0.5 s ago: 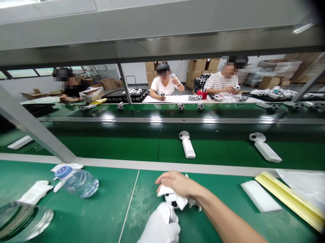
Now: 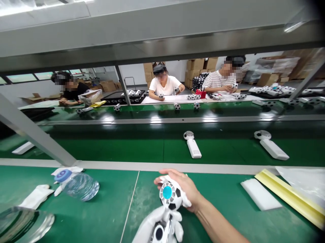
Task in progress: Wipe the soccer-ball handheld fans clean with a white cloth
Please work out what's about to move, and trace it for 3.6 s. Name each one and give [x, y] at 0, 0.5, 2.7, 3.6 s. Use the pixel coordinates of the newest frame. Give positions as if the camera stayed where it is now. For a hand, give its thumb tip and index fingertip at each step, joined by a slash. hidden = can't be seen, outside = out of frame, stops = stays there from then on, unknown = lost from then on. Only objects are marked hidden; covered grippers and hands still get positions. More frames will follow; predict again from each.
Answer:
soccer-ball handheld fan: [167, 209] [164, 209] [156, 201] [160, 201]
white wiping cloth: [183, 194] [181, 197] [174, 206] hidden
left hand: [167, 208]/[178, 217] [163, 206]/[171, 208] [152, 188]/[168, 195] [165, 205]/[156, 184]
right hand: [169, 171]/[161, 172] [166, 171]/[160, 173] [175, 183]/[170, 182] unknown

